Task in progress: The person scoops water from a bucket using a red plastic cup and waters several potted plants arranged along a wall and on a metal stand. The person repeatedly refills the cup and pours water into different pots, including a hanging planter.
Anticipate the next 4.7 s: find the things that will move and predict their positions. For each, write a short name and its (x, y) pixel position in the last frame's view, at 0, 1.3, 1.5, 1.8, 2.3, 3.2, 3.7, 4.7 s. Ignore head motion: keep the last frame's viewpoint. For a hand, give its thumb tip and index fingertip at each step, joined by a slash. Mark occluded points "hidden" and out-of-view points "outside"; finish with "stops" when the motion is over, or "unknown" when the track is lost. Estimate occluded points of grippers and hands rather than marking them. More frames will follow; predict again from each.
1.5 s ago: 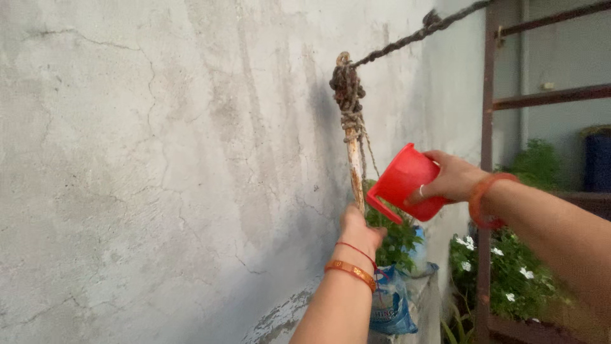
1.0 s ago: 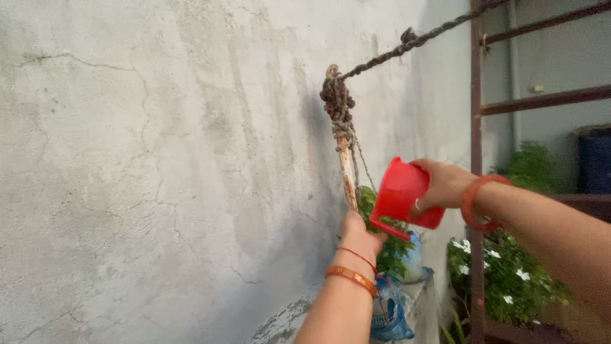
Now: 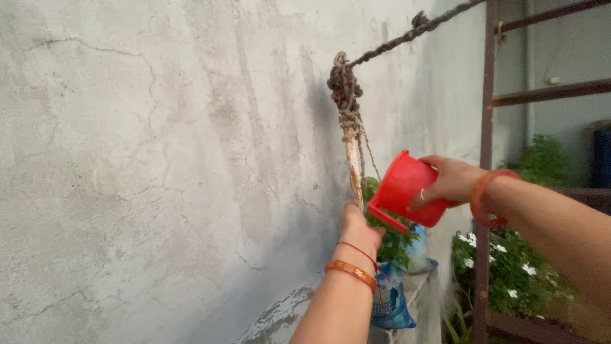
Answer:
red plastic cup: (409, 190) (409, 199) (412, 229) (426, 294) outside hidden hidden hidden
left hand: (348, 203)/(357, 207) (363, 208)/(374, 211) (384, 232)/(372, 224) (392, 302)/(359, 270) outside unknown
right hand: (409, 206)/(418, 165) (407, 217)/(432, 174) (413, 249)/(442, 204) (421, 319)/(457, 258) outside unknown

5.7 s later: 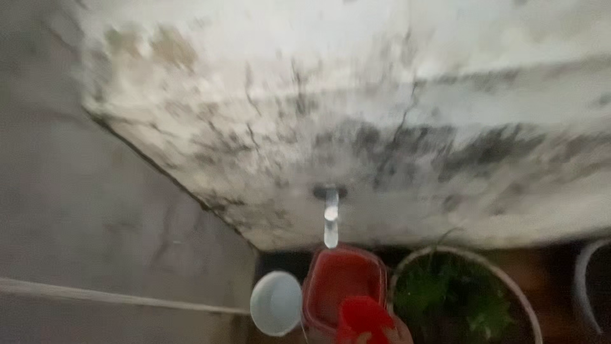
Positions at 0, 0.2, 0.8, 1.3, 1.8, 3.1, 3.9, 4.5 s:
red plastic cup: (364, 319) (359, 297) (338, 279) (349, 274) (371, 293) outside hidden hidden
left hand: (369, 323)/(373, 308) (358, 315)/(362, 302) (346, 291)/(346, 295) (342, 290)/(347, 282) (359, 327)/(358, 320) outside outside unknown
right hand: (370, 335)/(373, 297) (366, 331)/(369, 299) (361, 324)/(361, 304) (354, 322)/(355, 282) (391, 335)/(381, 321) unknown

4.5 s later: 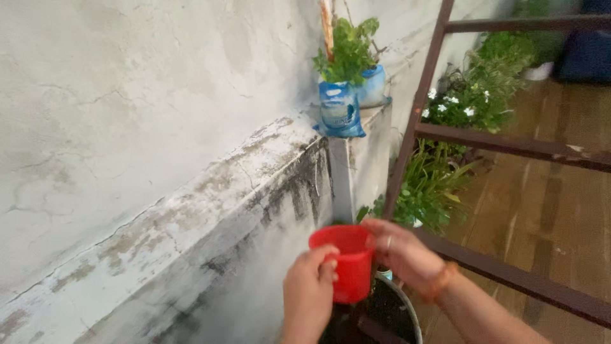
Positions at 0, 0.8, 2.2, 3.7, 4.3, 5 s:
red plastic cup: (345, 262) (338, 190) (329, 174) (338, 177) stops
left hand: (327, 265)/(333, 252) (324, 174)/(328, 171) (316, 162)/(322, 160) (326, 169)/(329, 167) (326, 165)/(329, 165) (326, 167)/(331, 162)
right hand: (367, 238)/(358, 226) (355, 175)/(345, 178) (342, 176)/(329, 173) (347, 172)/(335, 174) stops

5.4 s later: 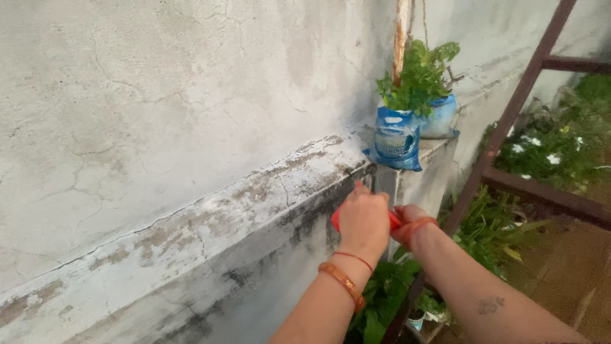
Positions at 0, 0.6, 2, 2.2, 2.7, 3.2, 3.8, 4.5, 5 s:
red plastic cup: (390, 221) (406, 213) (379, 261) (350, 295) outside outside outside outside outside
left hand: (377, 208)/(381, 206) (395, 205)/(402, 202) (356, 267)/(362, 256) (327, 313)/(329, 299) outside outside outside outside outside
right hand: (397, 207)/(391, 206) (429, 201)/(416, 199) (419, 225)/(391, 234) (367, 298)/(366, 253) outside/(293, 295) outside outside outside outside

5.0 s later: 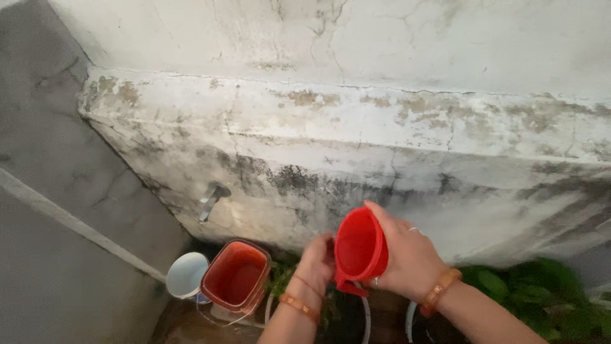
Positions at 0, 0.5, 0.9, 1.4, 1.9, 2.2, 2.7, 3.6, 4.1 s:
red plastic cup: (362, 248) (382, 242) (448, 252) (588, 306) outside outside outside outside outside
left hand: (332, 232)/(340, 234) (331, 240)/(337, 245) (384, 237)/(391, 235) (525, 252)/(541, 265) outside outside outside outside outside
right hand: (359, 278)/(368, 197) (376, 280)/(397, 195) (438, 285)/(482, 208) (563, 333)/outside outside outside outside outside outside

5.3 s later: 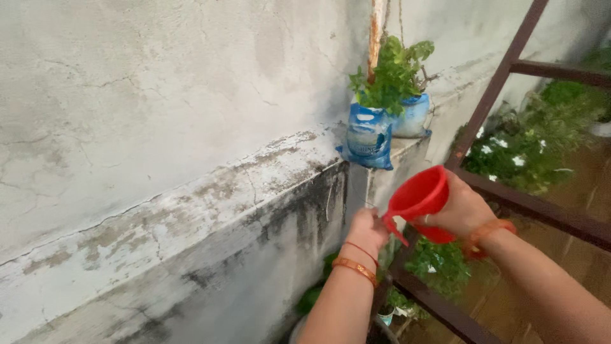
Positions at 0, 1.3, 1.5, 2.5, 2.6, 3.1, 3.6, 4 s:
red plastic cup: (421, 203) (388, 210) (394, 216) (383, 228) (384, 231) (380, 246) (374, 249) (379, 246)
left hand: (374, 209)/(381, 210) (342, 216)/(347, 216) (342, 216)/(349, 215) (339, 236)/(348, 234) (339, 238)/(348, 236) (338, 246)/(346, 244) (342, 254)/(352, 250) (339, 252)/(348, 250)
right hand: (415, 220)/(439, 168) (382, 223)/(398, 179) (387, 226)/(405, 191) (381, 248)/(388, 192) (379, 250)/(391, 196) (379, 268)/(388, 207) (378, 276)/(380, 207) (375, 270)/(388, 208)

